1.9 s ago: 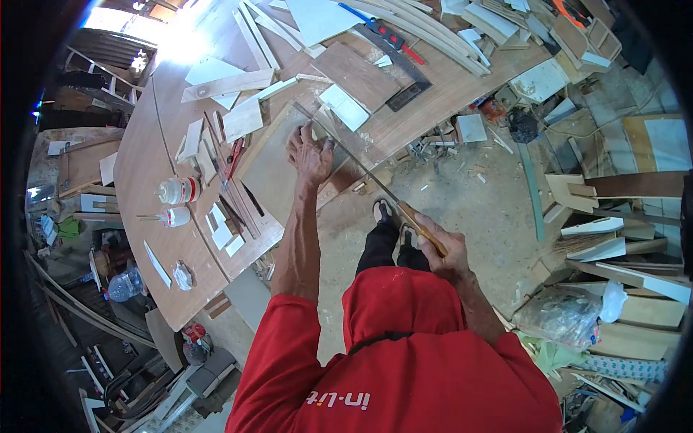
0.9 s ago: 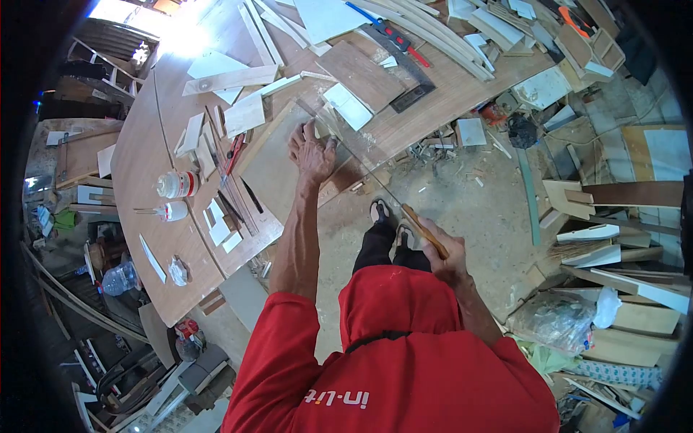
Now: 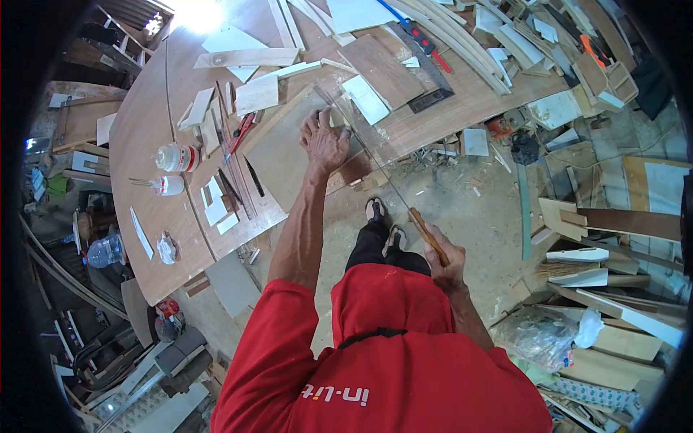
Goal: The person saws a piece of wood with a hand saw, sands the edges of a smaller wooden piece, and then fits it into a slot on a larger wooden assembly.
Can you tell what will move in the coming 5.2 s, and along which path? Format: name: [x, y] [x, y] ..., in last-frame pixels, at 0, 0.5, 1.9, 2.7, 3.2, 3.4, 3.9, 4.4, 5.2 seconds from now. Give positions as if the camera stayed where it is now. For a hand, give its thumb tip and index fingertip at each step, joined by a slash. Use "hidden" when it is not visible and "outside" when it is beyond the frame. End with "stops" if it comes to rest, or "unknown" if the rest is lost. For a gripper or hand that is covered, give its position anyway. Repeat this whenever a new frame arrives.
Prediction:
hand saw with wooden handle: [393, 186] [398, 194] [392, 180] [423, 175] [402, 189] [403, 192] [399, 194] [396, 193] [388, 188]
left hand: [347, 132]/[328, 109] [348, 133]/[329, 109] [348, 133]/[330, 108] [325, 125]/[327, 107] [328, 114]/[322, 112] [328, 115]/[322, 115] [323, 109]/[322, 112] [327, 113]/[323, 112] [330, 116]/[324, 113]
right hand: [430, 246]/[430, 225] [431, 249]/[430, 229] [430, 243]/[431, 222] [456, 250]/[459, 226] [442, 261]/[445, 236] [441, 262]/[445, 239] [435, 264]/[436, 247] [433, 262]/[432, 251] [425, 255]/[428, 232]

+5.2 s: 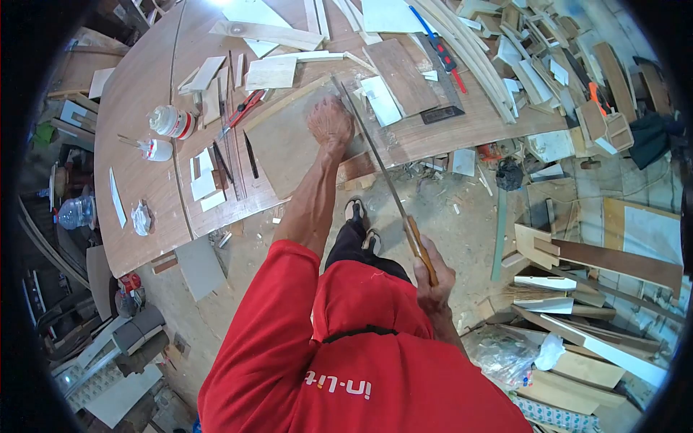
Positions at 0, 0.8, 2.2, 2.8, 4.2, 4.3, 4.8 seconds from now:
hand saw with wooden handle: [393, 191] [389, 179] [380, 150] [387, 166] [383, 156] [390, 172] [395, 183]
right hand: [420, 260]/[425, 239] [417, 250]/[421, 227] [403, 224]/[413, 196] [414, 237]/[420, 209] [407, 228]/[412, 205] [416, 242]/[421, 218] [417, 250]/[423, 227]

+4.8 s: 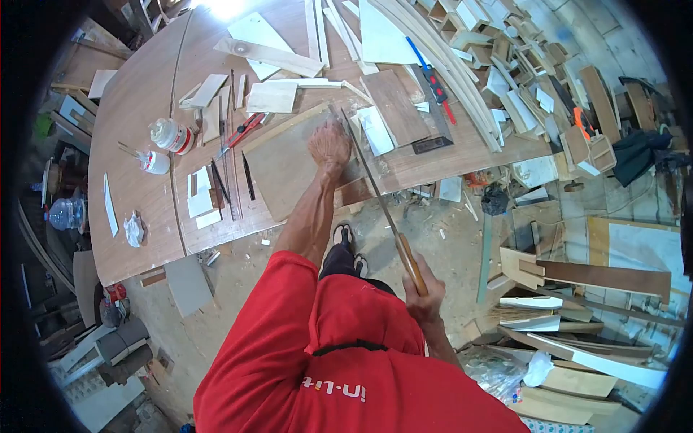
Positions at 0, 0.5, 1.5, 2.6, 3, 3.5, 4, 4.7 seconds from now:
hand saw with wooden handle: [387, 210] [377, 189] [376, 184] [377, 187] [381, 198] [389, 219] [383, 199] [379, 195]
right hand: [407, 273]/[413, 251] [399, 255]/[407, 233] [398, 253]/[405, 232] [397, 257]/[403, 238] [403, 263]/[409, 241] [411, 283]/[418, 261] [397, 265]/[404, 240] [391, 260]/[403, 235]

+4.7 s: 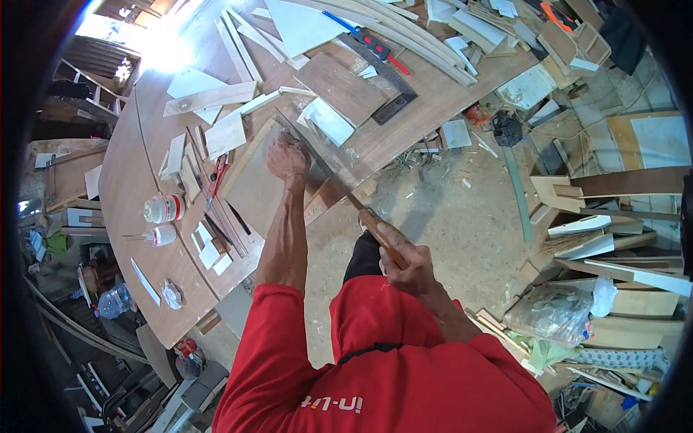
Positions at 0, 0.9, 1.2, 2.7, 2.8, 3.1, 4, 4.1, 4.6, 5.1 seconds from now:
hand saw with wooden handle: [345, 191] [359, 199] [351, 197] [372, 201] [373, 202] [371, 203] [370, 204] [369, 205] stops
small pale wood piece: [302, 135] [295, 142] [288, 143] [307, 148] stops
left hand: [291, 140]/[288, 142] [292, 139]/[281, 130] [280, 135]/[279, 134] [298, 145]/[284, 136] [301, 151]/[286, 137] [309, 166]/[292, 143] [310, 163]/[292, 142] [310, 161]/[291, 141] [313, 155]/[290, 140] [316, 157]/[292, 142]
right hand: [384, 252]/[385, 224] [394, 257]/[397, 230] [393, 260]/[394, 233] [416, 263]/[418, 238] stops

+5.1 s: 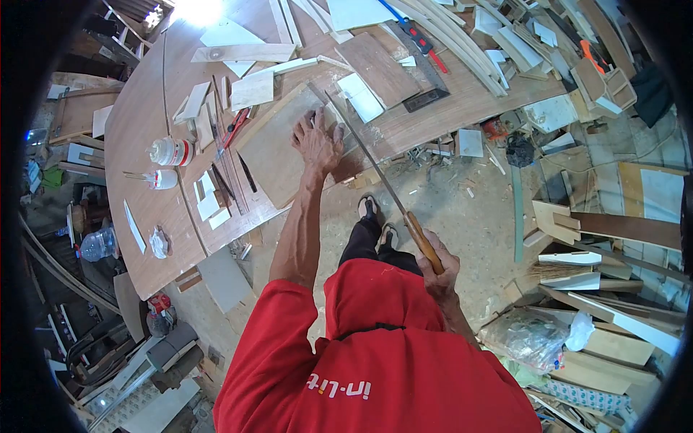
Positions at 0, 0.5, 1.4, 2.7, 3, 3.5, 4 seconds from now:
hand saw with wooden handle: [390, 187] [389, 187] [386, 185] [385, 179] [387, 183] [370, 160] [377, 170]
right hand: [422, 253]/[427, 230] [423, 252]/[426, 228] [417, 246]/[423, 223] [415, 240]/[417, 218] [417, 243]/[420, 221] [406, 218]/[409, 196] [410, 222]/[412, 199]

